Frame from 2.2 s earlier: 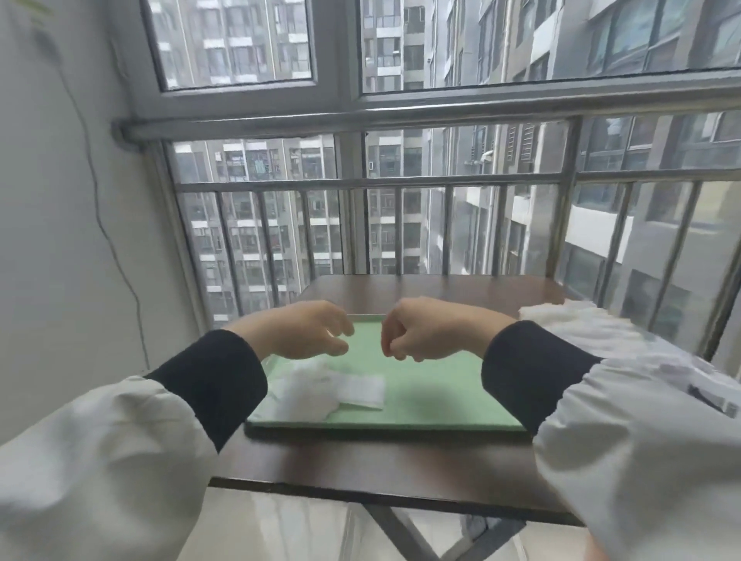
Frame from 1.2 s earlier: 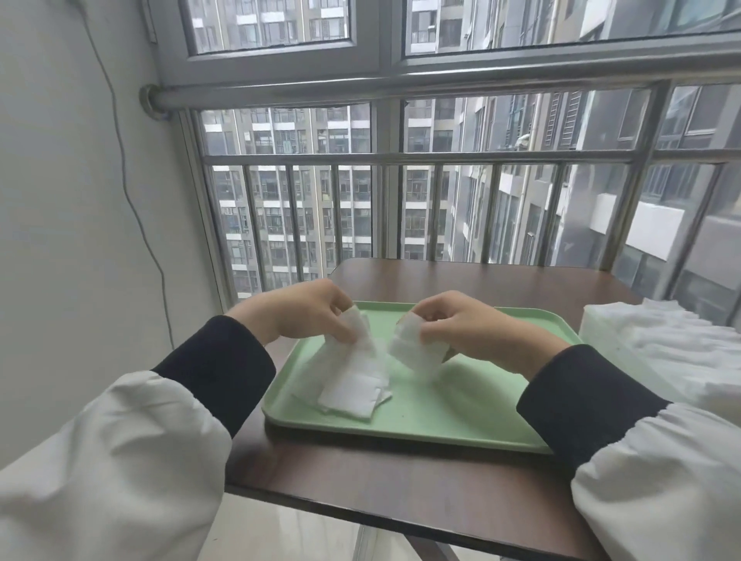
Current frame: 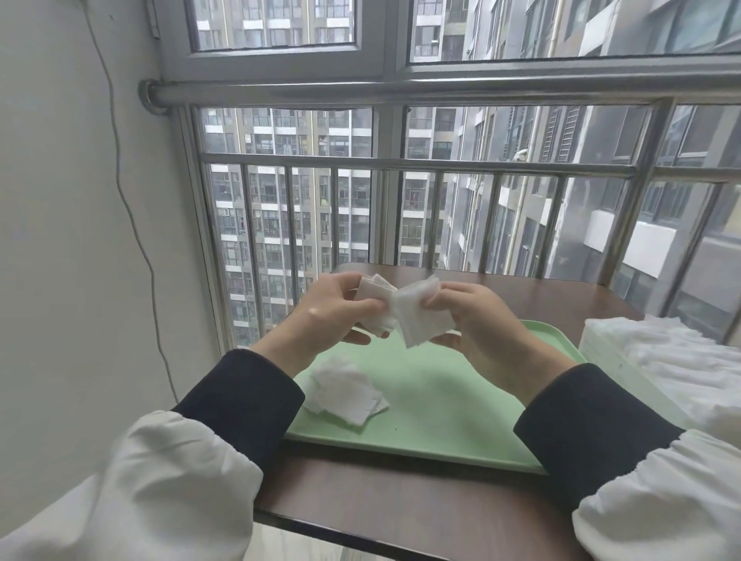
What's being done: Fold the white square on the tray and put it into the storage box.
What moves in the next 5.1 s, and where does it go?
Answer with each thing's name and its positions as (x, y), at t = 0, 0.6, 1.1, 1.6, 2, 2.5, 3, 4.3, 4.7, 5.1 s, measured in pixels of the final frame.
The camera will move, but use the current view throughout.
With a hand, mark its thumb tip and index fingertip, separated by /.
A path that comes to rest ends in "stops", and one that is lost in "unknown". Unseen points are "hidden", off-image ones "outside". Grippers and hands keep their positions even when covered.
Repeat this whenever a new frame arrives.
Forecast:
stack of white cotton pads: (405, 309) (417, 298) (403, 319) (410, 319) (406, 320) (405, 288) (402, 296) (321, 303) (367, 313) (381, 313)
left hand: (388, 305)/(391, 295) (379, 298)/(380, 288) (399, 310)/(410, 304) (393, 332)/(418, 307) (396, 304)/(416, 310) (379, 291)/(388, 292) (395, 284)/(394, 282) (323, 308)/(327, 297) (373, 313)/(378, 301) (391, 305)/(395, 304)
right hand: (422, 306)/(406, 299) (441, 291)/(448, 269) (406, 316)/(401, 296) (405, 313)/(415, 301) (403, 315)/(414, 308) (418, 279)/(428, 282) (406, 296)/(410, 299) (360, 344)/(377, 331) (378, 312)/(391, 292) (384, 311)/(405, 291)

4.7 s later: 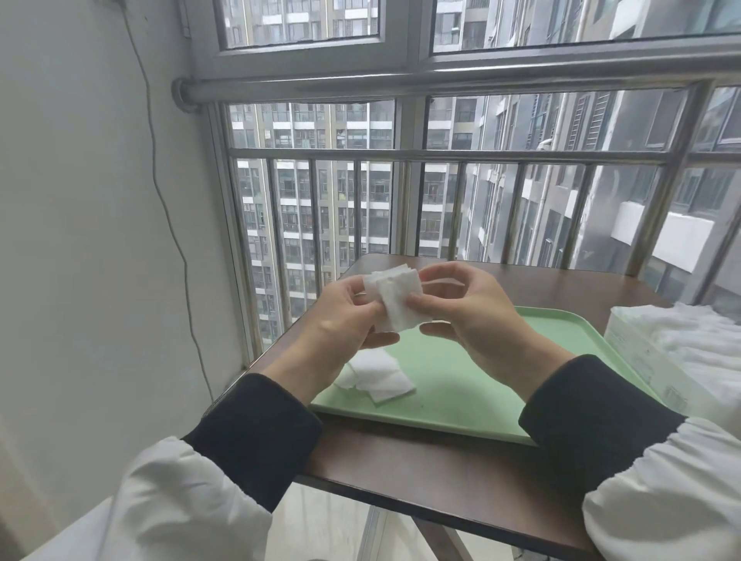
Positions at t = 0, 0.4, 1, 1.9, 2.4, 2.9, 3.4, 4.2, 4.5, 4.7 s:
stack of white cotton pads: (394, 297) (407, 298) (596, 303) outside outside outside outside outside outside outside
left hand: (399, 297)/(404, 286) (417, 290)/(420, 289) (553, 310)/(537, 296) outside outside outside/(736, 332) outside/(722, 360) outside/(704, 357) (722, 368)/(703, 351) outside/(711, 363)
right hand: (404, 296)/(417, 278) (410, 296)/(430, 277) (597, 309)/(593, 302) outside outside outside outside outside outside outside

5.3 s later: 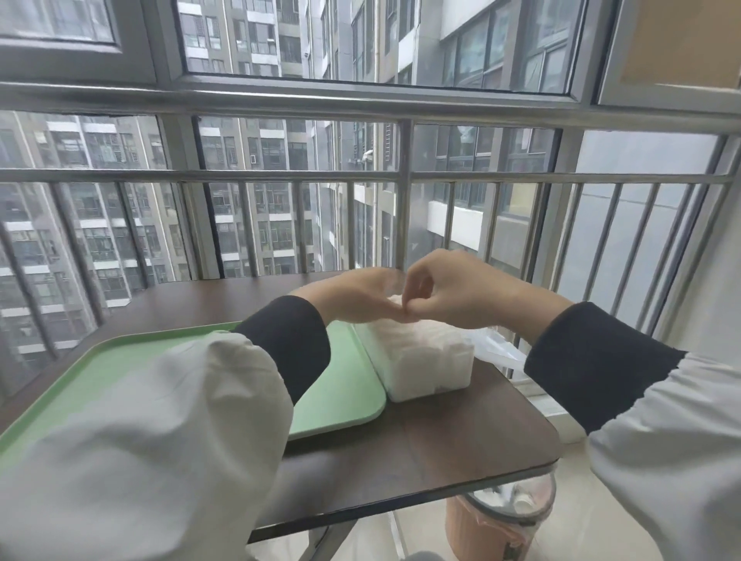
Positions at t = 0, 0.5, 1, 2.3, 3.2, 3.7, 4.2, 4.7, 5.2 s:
stack of white cotton pads: (102, 419) (102, 419) (97, 425) (214, 319) (207, 343) (201, 326) (200, 336) (207, 337) (170, 319)
left hand: (420, 319)/(417, 299) (179, 359)/(176, 341) (113, 438)/(130, 377) (206, 346)/(198, 303) (196, 326)/(193, 320) (181, 315)/(168, 308) (200, 322)/(199, 312) (194, 306)/(208, 308) (155, 316)/(151, 297)
right hand: (402, 305)/(399, 312) (194, 362)/(188, 368) (102, 437)/(154, 388) (235, 306)/(235, 317) (222, 334)/(214, 342) (228, 325)/(225, 324) (200, 335)/(206, 334) (207, 327)/(217, 330) (187, 387)/(175, 371)

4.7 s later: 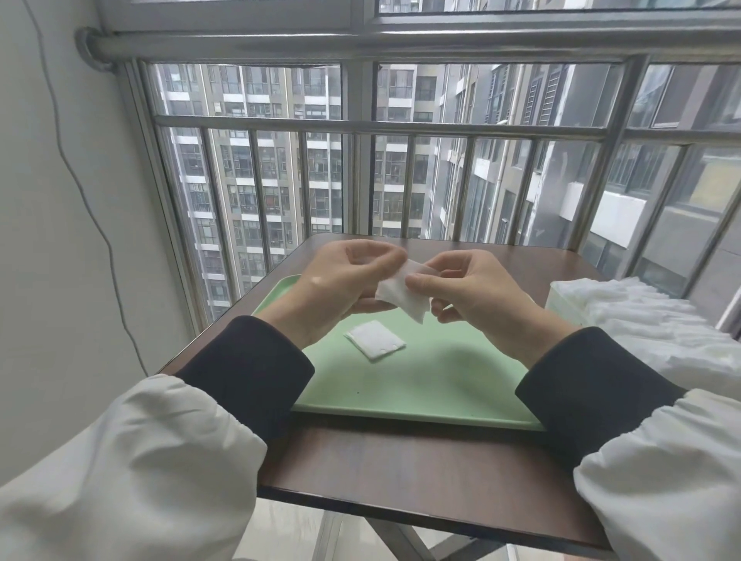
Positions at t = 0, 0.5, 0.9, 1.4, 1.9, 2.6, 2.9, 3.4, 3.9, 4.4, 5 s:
stack of white cotton pads: (405, 289) (362, 264) (362, 265) (384, 273) (401, 280) (481, 253) (658, 245) outside outside outside outside
white square cotton pad: (375, 339) (370, 340) (392, 332) (392, 286) (402, 281) hidden hidden hidden hidden hidden hidden
left hand: (404, 253)/(406, 258) (349, 259)/(348, 239) (348, 264)/(347, 243) (380, 278)/(375, 253) (384, 281)/(394, 253) (459, 252)/(447, 223) (584, 266)/(564, 250) outside outside/(696, 305) outside/(681, 296) (719, 365)/(656, 326)
right hand: (404, 279)/(411, 283) (371, 336)/(356, 317) (390, 330)/(391, 320) (390, 288)/(393, 276) (392, 278)/(412, 279) (481, 245)/(482, 237) (684, 233)/(663, 221) outside outside outside outside/(740, 352)

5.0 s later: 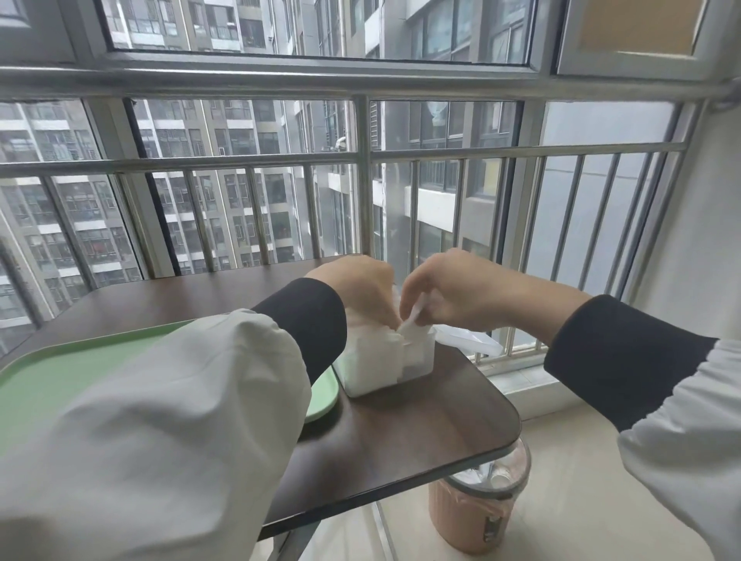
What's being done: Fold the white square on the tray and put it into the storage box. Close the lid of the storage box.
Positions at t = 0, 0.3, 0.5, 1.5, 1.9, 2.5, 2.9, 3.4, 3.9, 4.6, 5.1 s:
stack of white cotton pads: (415, 320) (407, 328) (406, 333) hidden hidden hidden hidden hidden hidden hidden hidden
clear plastic storage box with hinged lid: (384, 353) (384, 353) (384, 353) (371, 335) (328, 289) (113, 389) (100, 410) (100, 410) (100, 410) (102, 398) (25, 428)
left hand: (406, 331)/(383, 310) (404, 332)/(387, 313) (391, 324)/(376, 303) (370, 256)/(365, 272) (297, 219)/(288, 247) (61, 335)/(37, 374) (78, 360)/(79, 318) (125, 372)/(144, 324) (19, 338)/(24, 377) (40, 359)/(54, 335) (44, 440)/(63, 363)
right hand: (412, 319)/(397, 322) (402, 328)/(386, 323) (405, 328)/(411, 341) (411, 349)/(441, 372) (393, 306)/(410, 332) (248, 348)/(229, 358) (130, 343)/(149, 302) (108, 371)/(104, 340) (242, 302)/(236, 316) (230, 335)/(217, 312) (162, 364)/(165, 341)

